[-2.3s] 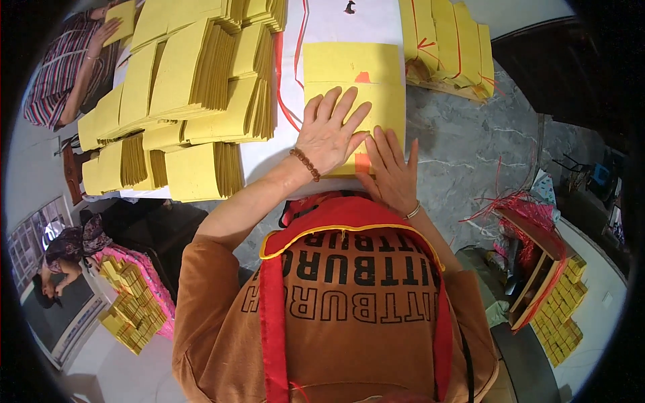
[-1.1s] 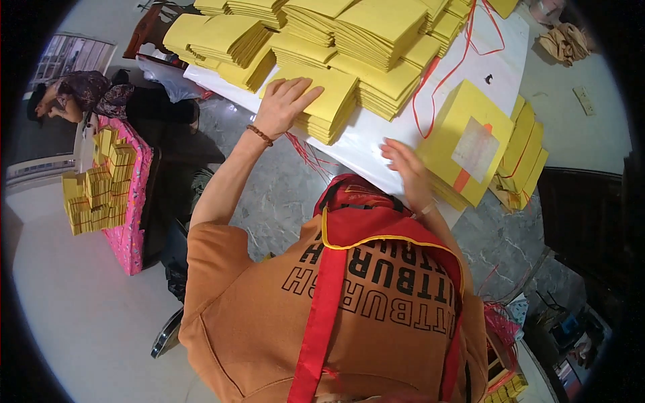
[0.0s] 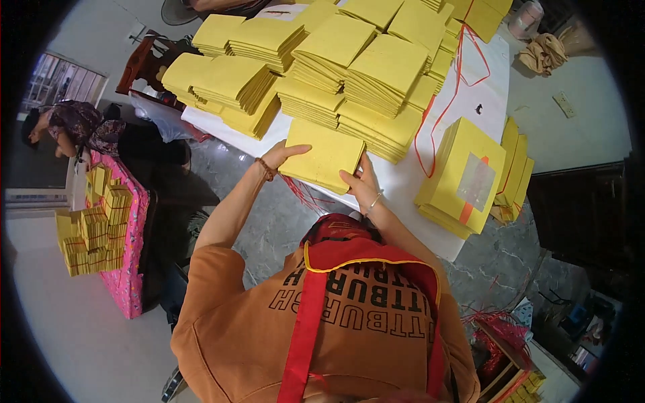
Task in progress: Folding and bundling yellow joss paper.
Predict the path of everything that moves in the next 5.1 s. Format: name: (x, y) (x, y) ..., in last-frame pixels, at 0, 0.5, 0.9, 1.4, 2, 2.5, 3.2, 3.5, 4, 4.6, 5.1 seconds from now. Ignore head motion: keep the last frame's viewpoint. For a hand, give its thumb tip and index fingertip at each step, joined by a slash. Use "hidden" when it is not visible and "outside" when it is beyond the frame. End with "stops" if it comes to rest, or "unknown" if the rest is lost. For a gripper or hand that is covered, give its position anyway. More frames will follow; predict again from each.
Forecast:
stack of folded yellow joss paper: (322, 156) (355, 174) (369, 170) (465, 170) (493, 178) (486, 174) (480, 173) (486, 167) (499, 130) outside outside
left hand: (309, 148)/(312, 142) (334, 192)/(333, 138) (341, 196)/(346, 154) (434, 147)/(439, 113) (475, 151)/(479, 126) (475, 146)/(461, 126) (479, 152)/(451, 128) (476, 155)/(450, 119) (477, 124)/(436, 81) outside outside
right hand: (341, 172)/(362, 147) (365, 207)/(391, 165) (377, 201)/(401, 162) (469, 186)/(452, 169) (485, 191)/(471, 177) (480, 181)/(468, 166) (481, 179)/(461, 164) (485, 189)/(469, 169) (497, 150)/(483, 133) outside (427, 2)/(422, 6)

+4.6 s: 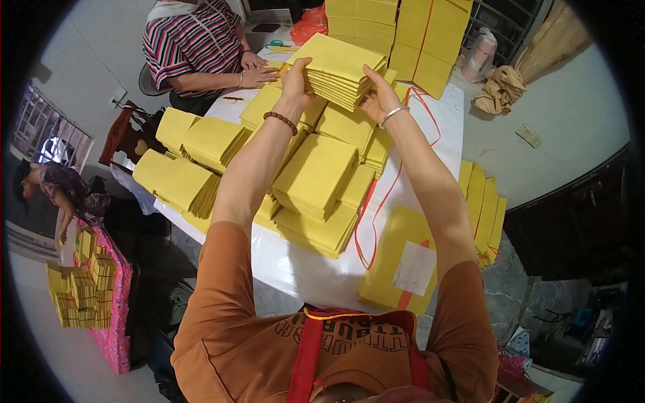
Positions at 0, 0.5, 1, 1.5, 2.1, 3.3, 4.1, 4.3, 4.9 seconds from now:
stack of folded yellow joss paper: (338, 71) (334, 79) (334, 85) (337, 86) (333, 96) hidden hidden hidden hidden
left hand: (311, 58)/(316, 60) (307, 72)/(312, 70) (315, 75)/(290, 85) (314, 66)/(285, 73) (386, 236)/(394, 232) (385, 300)/(396, 289) (393, 288)/(391, 284) (392, 285)/(388, 283) (393, 294)/(401, 289)
right hand: (366, 68)/(362, 73) (360, 80)/(358, 83) (360, 81)/(356, 91) (377, 82)/(374, 93) (478, 231)/(471, 219) (421, 290)/(417, 284) (434, 288)/(418, 285) (435, 290)/(419, 284) (418, 291)/(417, 283)

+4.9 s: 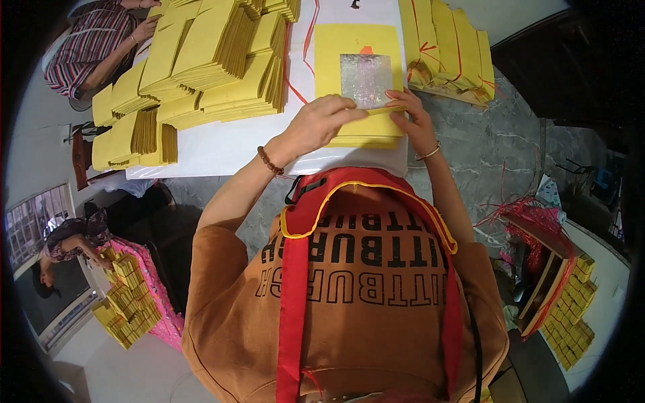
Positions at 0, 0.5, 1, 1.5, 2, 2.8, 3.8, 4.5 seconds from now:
yellow joss paper sheet with foil: (359, 78) (359, 78) (359, 77) (360, 77) (362, 76) (360, 111) (358, 82) (358, 82)
left hand: (352, 122)/(359, 113) (350, 134)/(362, 118) (350, 139)/(367, 121) (349, 138)/(362, 120) (348, 132)/(355, 107) (322, 135)/(338, 121) (327, 91)/(325, 90) (375, 109)/(370, 75)
right hand: (393, 117)/(387, 107) (397, 109)/(389, 103) (393, 114)/(390, 103) (396, 112)/(390, 100) (392, 114)/(392, 104) (394, 138)/(388, 129) (390, 98)/(394, 91) (388, 105)/(394, 92)

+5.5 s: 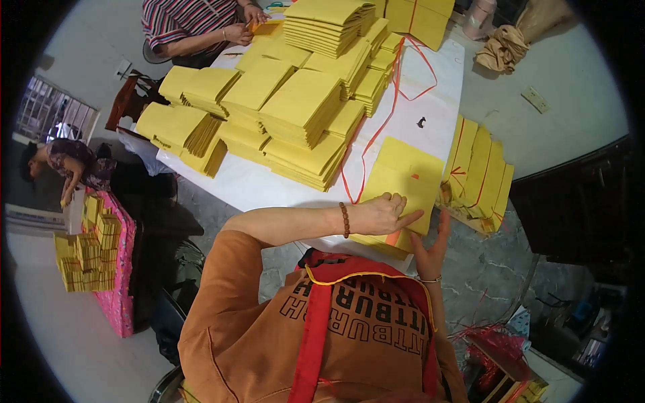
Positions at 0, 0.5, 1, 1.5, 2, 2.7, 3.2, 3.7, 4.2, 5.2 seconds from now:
yellow joss paper sheet with foil: (398, 205) (326, 215) (293, 200) (290, 201) stops
yellow joss paper sheet with foil: (411, 163) (411, 163) (411, 163) (411, 163) (400, 193) (402, 188) (404, 185) (390, 220) (398, 200) (399, 198)
left hand: (394, 221)/(417, 207) (308, 222)/(327, 207) (295, 224)/(297, 203) (302, 211)/(305, 202) (377, 234)/(389, 219) (383, 216)/(380, 214) (377, 211)/(390, 195) (356, 219)/(375, 217) (371, 197)/(371, 194) (395, 200)/(400, 177)
right hand: (413, 235)/(442, 210) (416, 231)/(453, 207) (413, 231)/(426, 211) (416, 226)/(423, 210) (419, 225)/(419, 218) (431, 223)/(419, 217) (416, 222)/(422, 213) (414, 241)/(414, 233) (417, 223)/(421, 213) (412, 218)/(419, 207)

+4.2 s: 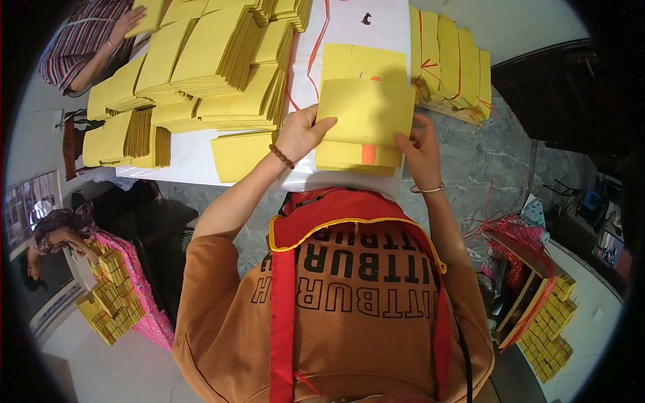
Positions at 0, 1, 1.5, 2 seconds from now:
left hand: (332, 120)/(331, 116) (358, 116)/(355, 88) (372, 136)/(375, 107) (362, 132)/(376, 107)
right hand: (395, 135)/(397, 122) (388, 130)/(393, 115) (365, 165)/(376, 136) (404, 144)/(417, 118)

